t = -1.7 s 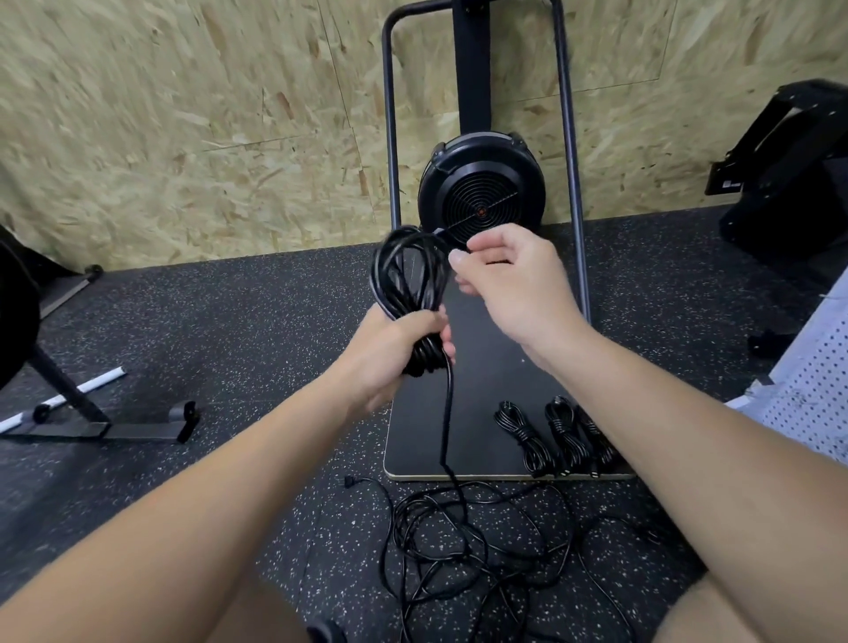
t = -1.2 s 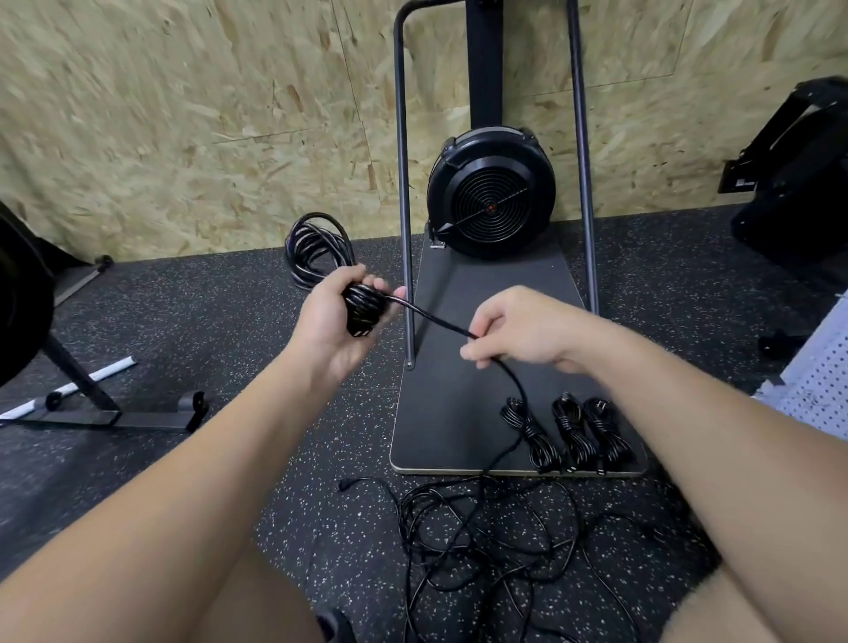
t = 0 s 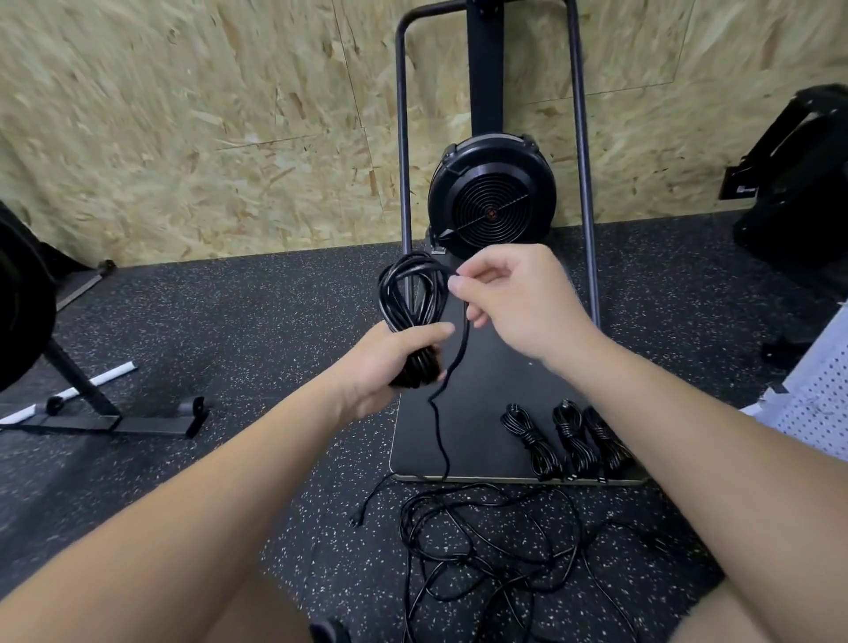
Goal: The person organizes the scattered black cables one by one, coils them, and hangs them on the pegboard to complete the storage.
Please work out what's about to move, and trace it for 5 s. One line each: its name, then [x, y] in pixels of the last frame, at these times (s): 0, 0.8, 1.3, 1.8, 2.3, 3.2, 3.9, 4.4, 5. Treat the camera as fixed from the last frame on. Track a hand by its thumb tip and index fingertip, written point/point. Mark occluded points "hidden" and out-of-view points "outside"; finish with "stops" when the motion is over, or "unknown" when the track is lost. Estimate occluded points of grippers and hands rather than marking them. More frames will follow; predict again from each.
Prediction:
black power cable: [415, 318] [385, 281] [383, 291] [437, 339] [441, 339] [469, 353] [444, 345] [457, 412] [404, 331]
left hand: [456, 332]/[445, 332] [424, 288]/[420, 298] [418, 303]/[419, 303] [441, 300]/[488, 356] [465, 369]/[473, 362] [480, 410]/[476, 393] [466, 385]/[448, 384] [430, 432]/[417, 427] [395, 366]/[388, 365]
right hand: [461, 283]/[464, 287] [444, 392]/[434, 344] [450, 306]/[469, 329] [472, 274]/[470, 275] [460, 275]/[483, 263] [459, 304]/[472, 313] [451, 345]/[461, 289] [448, 336]/[454, 349] [431, 375]/[441, 404]

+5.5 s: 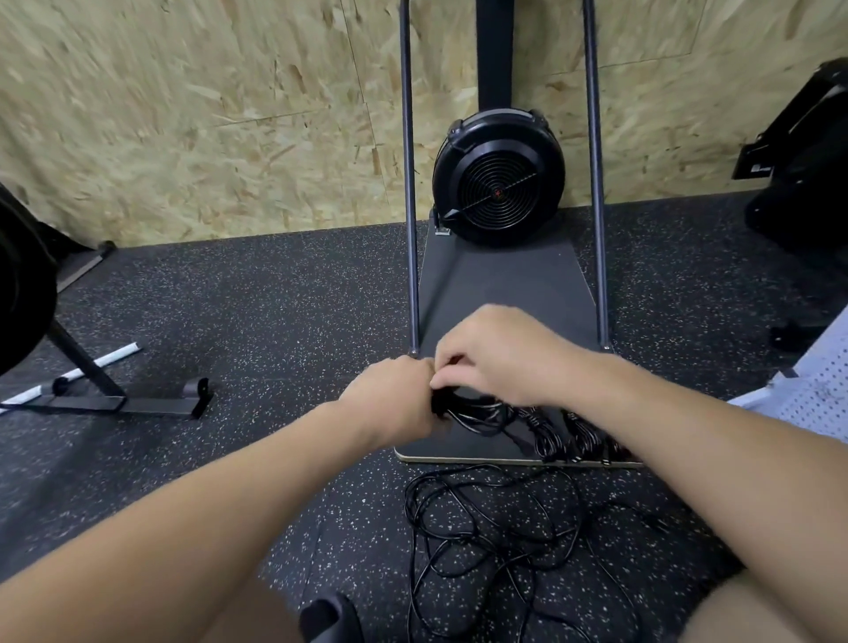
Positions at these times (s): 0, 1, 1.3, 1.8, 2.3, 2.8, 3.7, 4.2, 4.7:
black power cable: [457, 407] [399, 302] [415, 350] [482, 407] [432, 326] [443, 374] [472, 326] [428, 335] [438, 338]
left hand: [448, 414]/[432, 383] [405, 338]/[391, 321] [424, 376]/[396, 352] [485, 426]/[457, 401] [438, 359]/[428, 328] [443, 382]/[429, 370] [487, 358]/[474, 314] [444, 365]/[431, 352] [464, 345]/[476, 332]
right hand: [428, 378]/[446, 378] [473, 338]/[492, 363] [429, 363]/[453, 376] [471, 339]/[492, 356] [482, 360]/[507, 386] [461, 379]/[485, 392] [506, 334]/[484, 330] [474, 330]/[443, 317] [467, 292]/[462, 307]

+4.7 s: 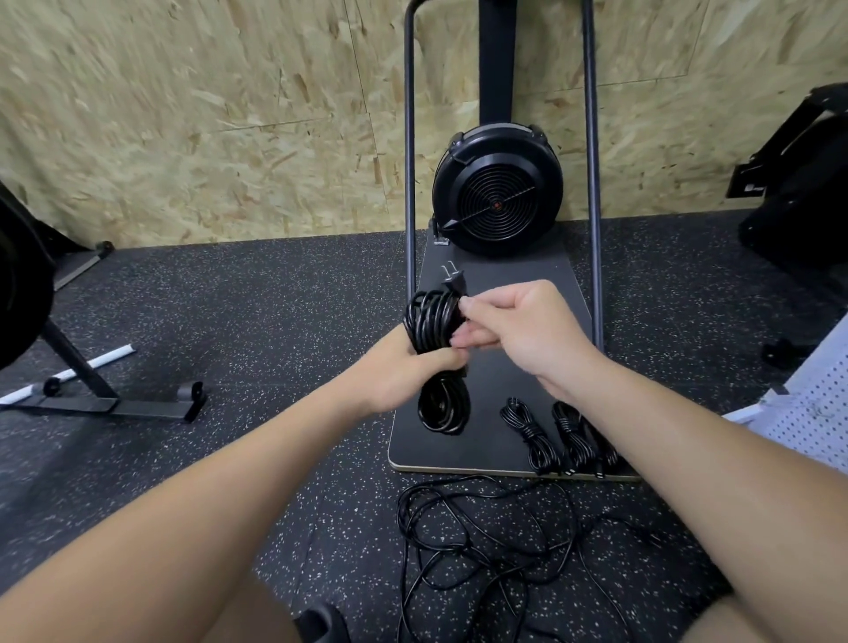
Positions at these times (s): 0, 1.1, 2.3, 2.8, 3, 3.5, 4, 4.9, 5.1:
black power cable: [436, 347] [428, 355] [478, 377] [470, 388] [471, 378] [481, 366] [487, 364] [502, 367] [506, 394]
left hand: [461, 355]/[473, 343] [448, 347]/[442, 325] [464, 337]/[457, 336] [467, 308]/[458, 326] [494, 327]/[468, 300] [519, 380]/[518, 373] [522, 375]/[516, 379] [494, 362]/[504, 369] [499, 398]/[507, 402]
right hand: [465, 303]/[460, 318] [457, 334]/[487, 359] [477, 296]/[489, 336] [456, 346]/[451, 323] [476, 307]/[474, 321] [469, 282]/[460, 318] [492, 250]/[472, 289] [511, 364]/[505, 374] [507, 398]/[507, 399]

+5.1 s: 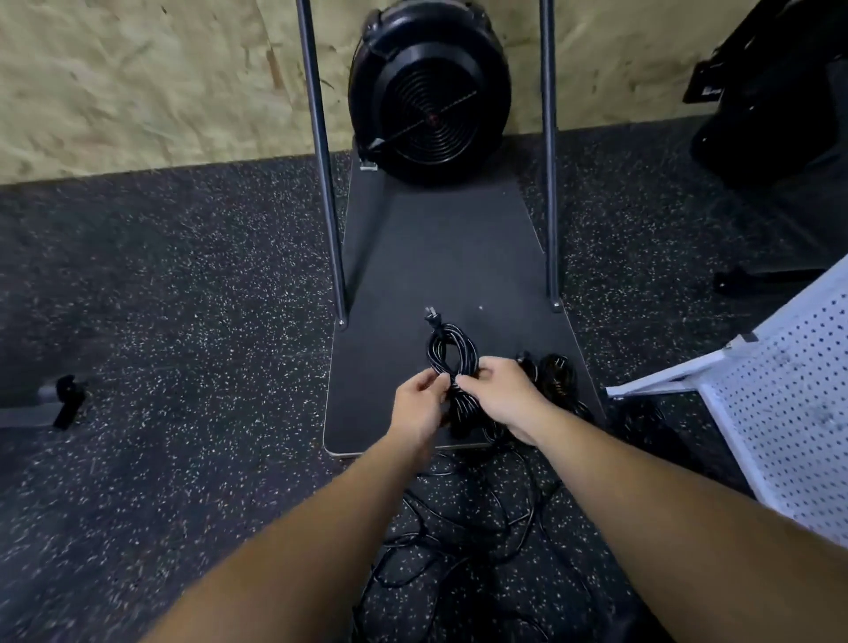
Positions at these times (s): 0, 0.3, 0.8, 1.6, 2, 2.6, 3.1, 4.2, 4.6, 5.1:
black power cable: [454, 374] [438, 387] [440, 404] stops
black power cable: [457, 528] [457, 528] [457, 528] [446, 552] [435, 540] [463, 552] [463, 555] [464, 485] [474, 368] [354, 302]
left hand: [446, 382]/[457, 387] [433, 393]/[441, 392] [421, 423]/[418, 414] [439, 588]/[439, 567] [355, 489]/[358, 501] [428, 568]/[426, 574] [436, 576]/[438, 559] [360, 422]/[380, 439] [498, 406]/[517, 460] [336, 247]/[363, 260]
right hand: [456, 382]/[456, 383] [441, 412]/[441, 393] [455, 431]/[456, 414] [456, 557]/[456, 560] [447, 519]/[445, 475] [531, 541]/[550, 536] [528, 577]/[535, 591] [512, 394]/[498, 413] [484, 218]/[444, 232] [417, 404]/[401, 359]

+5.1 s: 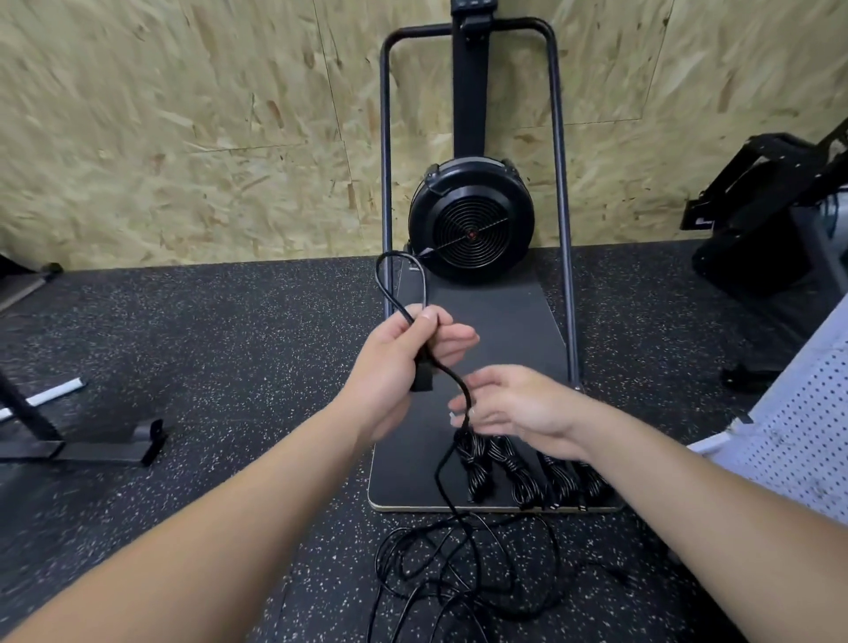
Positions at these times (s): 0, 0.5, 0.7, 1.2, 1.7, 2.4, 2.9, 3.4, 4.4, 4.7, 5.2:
black power cable: [428, 355] [416, 334] [420, 343] [404, 357] [476, 391] [466, 372] [509, 395] [512, 381] [428, 344] [479, 369] [440, 345]
left hand: [434, 314]/[448, 323] [420, 302]/[436, 301] [429, 316]/[449, 323] [412, 322]/[427, 324] [502, 406]/[508, 406] [436, 304]/[499, 371] [537, 415]/[538, 416] [539, 402]/[535, 417] [442, 335]/[442, 352] [498, 345]/[489, 400] [461, 358]/[452, 362]
right hand: [472, 422]/[460, 393] [455, 372]/[458, 380] [452, 402]/[475, 425] [489, 413]/[494, 412] [481, 372]/[488, 363] [519, 330]/[506, 347] [523, 319]/[528, 337] [534, 289]/[525, 325] [490, 459]/[491, 454] [482, 382]/[489, 394] [502, 425]/[504, 439]

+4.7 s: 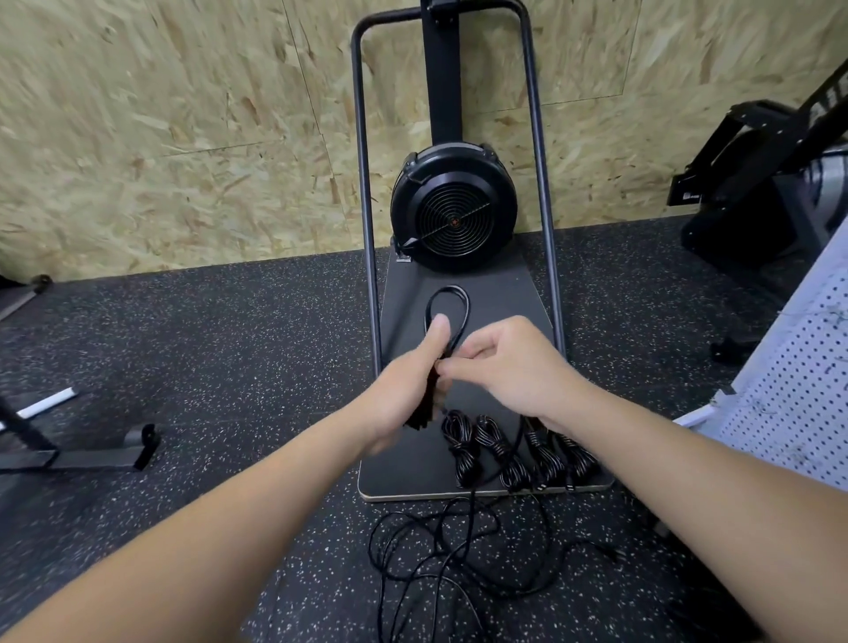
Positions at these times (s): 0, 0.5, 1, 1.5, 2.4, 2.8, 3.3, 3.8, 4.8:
black power cable: [439, 351] [403, 330] [473, 358] [436, 330] [393, 318] [436, 346] [390, 328] [478, 364] [476, 348]
left hand: [456, 326]/[450, 382] [426, 343]/[415, 346] [500, 373]/[490, 398] [461, 334]/[452, 360] [411, 298]/[410, 331] [459, 398]/[457, 378] [424, 326]/[398, 352] [505, 382]/[493, 388] [509, 371]/[482, 416]
right hand: [442, 364]/[451, 376] [468, 407]/[471, 421] [487, 283]/[492, 309] [500, 331]/[486, 306] [441, 368]/[423, 338] [467, 342]/[460, 341] [467, 340]/[471, 355] [494, 284]/[493, 298] [486, 250]/[449, 288]

